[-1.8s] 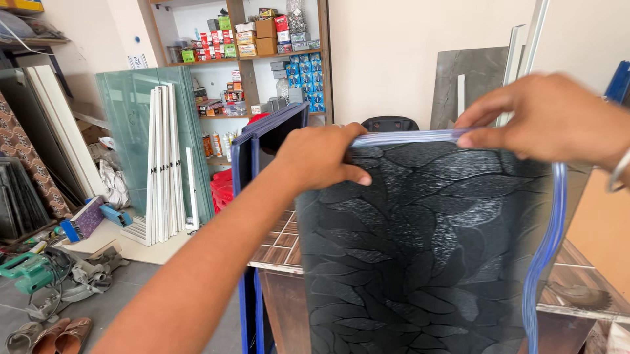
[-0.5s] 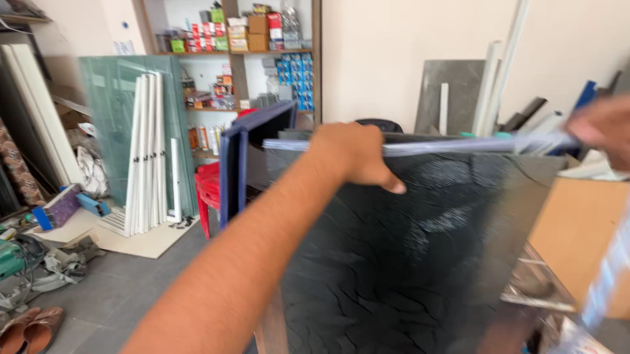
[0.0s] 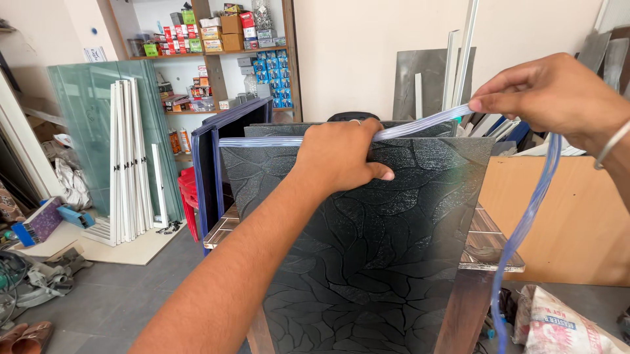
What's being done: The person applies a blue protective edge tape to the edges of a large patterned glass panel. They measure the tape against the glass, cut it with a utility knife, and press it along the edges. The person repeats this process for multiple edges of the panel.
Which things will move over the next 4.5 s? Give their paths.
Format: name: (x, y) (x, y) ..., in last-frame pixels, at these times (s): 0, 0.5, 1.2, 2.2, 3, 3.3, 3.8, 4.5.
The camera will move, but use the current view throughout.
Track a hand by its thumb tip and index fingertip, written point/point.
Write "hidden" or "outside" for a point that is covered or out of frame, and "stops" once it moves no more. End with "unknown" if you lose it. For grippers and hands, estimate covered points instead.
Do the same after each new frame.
blue edge tape strip: (458, 112) (466, 128) (482, 138) (521, 167) (524, 166) (526, 189) (520, 203) (520, 200)
metal scraper knife: (482, 251) (482, 251) (482, 251) (482, 251) (569, 149) (538, 137) (518, 137) (513, 137)
left hand: (391, 179)/(375, 131) (401, 182)/(369, 148) (445, 191)/(447, 131) (484, 153)/(478, 122) (473, 144)/(470, 139) (472, 147)/(471, 141) (476, 146)/(472, 138) (479, 142)/(478, 133)
right hand: (477, 109)/(480, 110) (489, 131)/(504, 126) (505, 141)/(500, 130) (513, 228)/(511, 201) (568, 163)/(578, 134) (525, 135)/(528, 138) (513, 137)/(524, 169) (506, 137)/(522, 168)

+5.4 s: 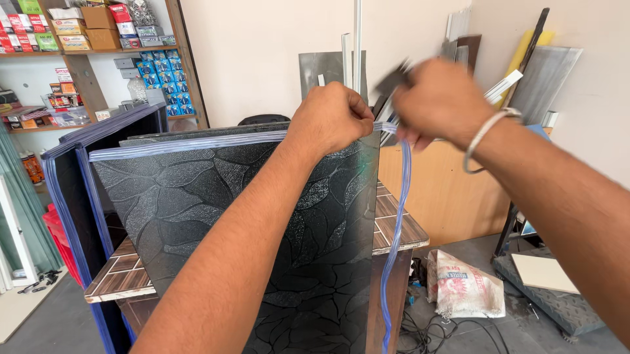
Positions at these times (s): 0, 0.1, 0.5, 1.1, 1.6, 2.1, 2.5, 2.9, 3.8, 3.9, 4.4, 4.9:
blue edge tape strip: (406, 157) (405, 146) (393, 127) (387, 123) (401, 212) (411, 186) (406, 193) (409, 191) (417, 170) (416, 170) (408, 146) (405, 171)
metal scraper knife: (392, 86) (412, 52) (398, 78) (399, 108) (399, 119) (395, 108) (399, 116) (395, 109) (397, 98) (395, 100) (403, 100) (391, 99)
left hand: (367, 128)/(367, 122) (367, 125)/(367, 120) (367, 133)/(361, 127) (371, 126)/(365, 124) (375, 128)/(367, 124) (378, 127)/(371, 125) (378, 125)/(370, 122) (379, 128)/(372, 126) (388, 121)/(375, 116) (386, 119)/(373, 117) stops
right hand: (402, 94)/(405, 113) (417, 74)/(415, 85) (405, 86)/(400, 92) (408, 119)/(411, 115) (398, 130)/(412, 131) (398, 122)/(413, 132) (397, 126)/(415, 135) (396, 121)/(410, 132) (398, 107)/(415, 138) (396, 108)/(417, 141) (395, 107)/(414, 142) (395, 109)/(411, 143)

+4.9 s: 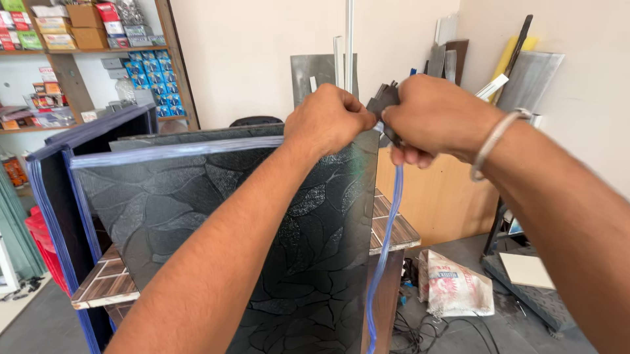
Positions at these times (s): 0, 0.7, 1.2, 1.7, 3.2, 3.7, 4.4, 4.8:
dark leaf-patterned glass panel: (274, 256) (271, 253) (269, 256) (274, 249) (269, 265) (268, 262) (279, 284) (227, 316)
blue edge tape strip: (399, 175) (391, 152) (391, 154) (384, 154) (379, 174) (381, 210) (361, 235) (285, 261)
metal scraper knife: (385, 103) (393, 103) (444, 140) (388, 231) stops
left hand: (376, 124)/(363, 120) (371, 121)/(363, 120) (367, 124)/(364, 124) (365, 132)/(361, 127) (348, 172)/(329, 118) (263, 179)/(227, 166) (183, 260)/(174, 260) (95, 329)/(73, 329)
right hand: (389, 113)/(405, 148) (389, 108)/(398, 135) (441, 149)/(440, 149) (392, 211)/(389, 201) (356, 268)/(357, 257) (346, 273)/(353, 277) (348, 258)/(362, 255) (291, 297)/(297, 289)

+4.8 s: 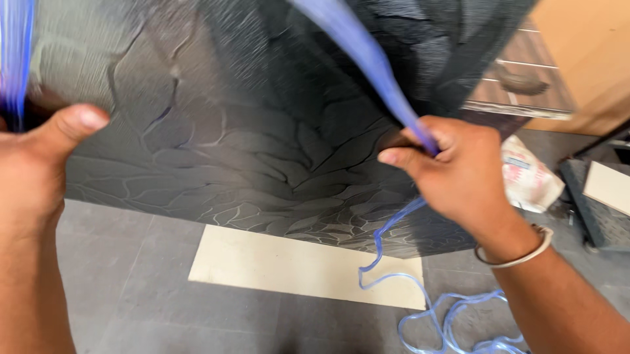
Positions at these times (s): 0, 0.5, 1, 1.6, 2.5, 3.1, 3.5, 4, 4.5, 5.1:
dark leaf-patterned glass panel: (285, 152) (176, 232) (214, 250) (159, 256) (220, 243) (244, 253) (246, 253) (260, 251) (270, 253) (272, 252)
blue edge tape strip: (394, 98) (120, 202) (114, 244) (131, 242) (177, 223) (212, 228) (217, 213) (228, 220) (248, 219) (257, 215)
left hand: (101, 114)/(71, 103) (61, 223)/(5, 205) (75, 254)/(35, 241) (91, 262)/(73, 230) (94, 244)/(82, 225) (118, 257)/(105, 239) (139, 251)/(126, 228) (165, 248)/(153, 226) (188, 250)/(177, 229) (203, 249)/(192, 221)
right hand: (383, 155)/(396, 147) (170, 216)/(180, 213) (155, 247)/(160, 245) (165, 247)/(172, 243) (204, 224)/(209, 224) (276, 211)/(279, 214) (286, 186)/(282, 186) (273, 206)/(276, 206) (301, 205)/(304, 205) (312, 208)/(313, 200)

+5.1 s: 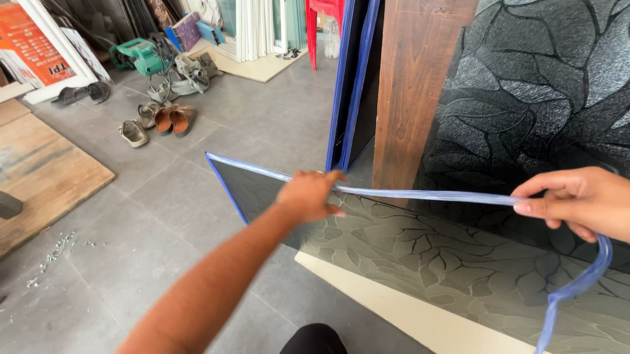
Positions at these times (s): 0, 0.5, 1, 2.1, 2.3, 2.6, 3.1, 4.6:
dark leaf-patterned glass panel: (428, 256) (442, 260) (450, 269) (454, 270) (455, 273) (447, 272) (431, 241) (452, 254)
blue edge tape strip: (423, 195) (444, 208) (475, 211) (537, 246) (529, 242) (520, 238) (489, 218) (611, 264)
left hand: (339, 214)/(338, 176) (351, 215)/(353, 181) (384, 222)/(384, 186) (441, 249)/(433, 223) (433, 243)/(432, 225) (424, 237)/(422, 224) (391, 204)/(389, 194) (491, 249)/(494, 211)
right hand: (520, 209)/(518, 204) (562, 225)/(555, 225) (594, 229)/(590, 231) outside outside outside (598, 288)/(615, 280) outside

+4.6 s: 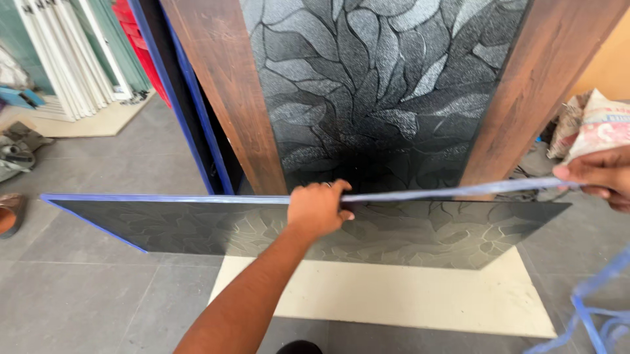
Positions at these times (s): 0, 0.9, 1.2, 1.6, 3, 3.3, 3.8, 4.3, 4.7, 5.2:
dark leaf-patterned glass panel: (325, 236) (302, 222) (293, 218) (295, 222) (315, 224) (315, 223) (324, 222) (322, 222) (338, 217) (322, 219)
blue edge tape strip: (418, 194) (426, 183) (433, 179) (442, 183) (493, 178) (495, 176) (517, 179) (522, 179) (538, 176) (542, 173)
left hand: (349, 218)/(341, 187) (370, 214)/(364, 181) (371, 210)/(371, 171) (387, 212)/(372, 186) (441, 207)/(432, 177) (439, 207)/(433, 177) (481, 205)/(477, 170) (478, 209)/(459, 189) (503, 209)/(505, 163) (495, 203)/(495, 173)
right hand: (546, 167)/(553, 188) (552, 177)/(561, 179) (554, 158)/(559, 158) (550, 180)/(549, 184) (584, 179)/(583, 176) (592, 166)/(591, 162) (597, 180)/(587, 173) (607, 178)/(603, 171) (607, 178)/(603, 169) (606, 172)/(603, 163)

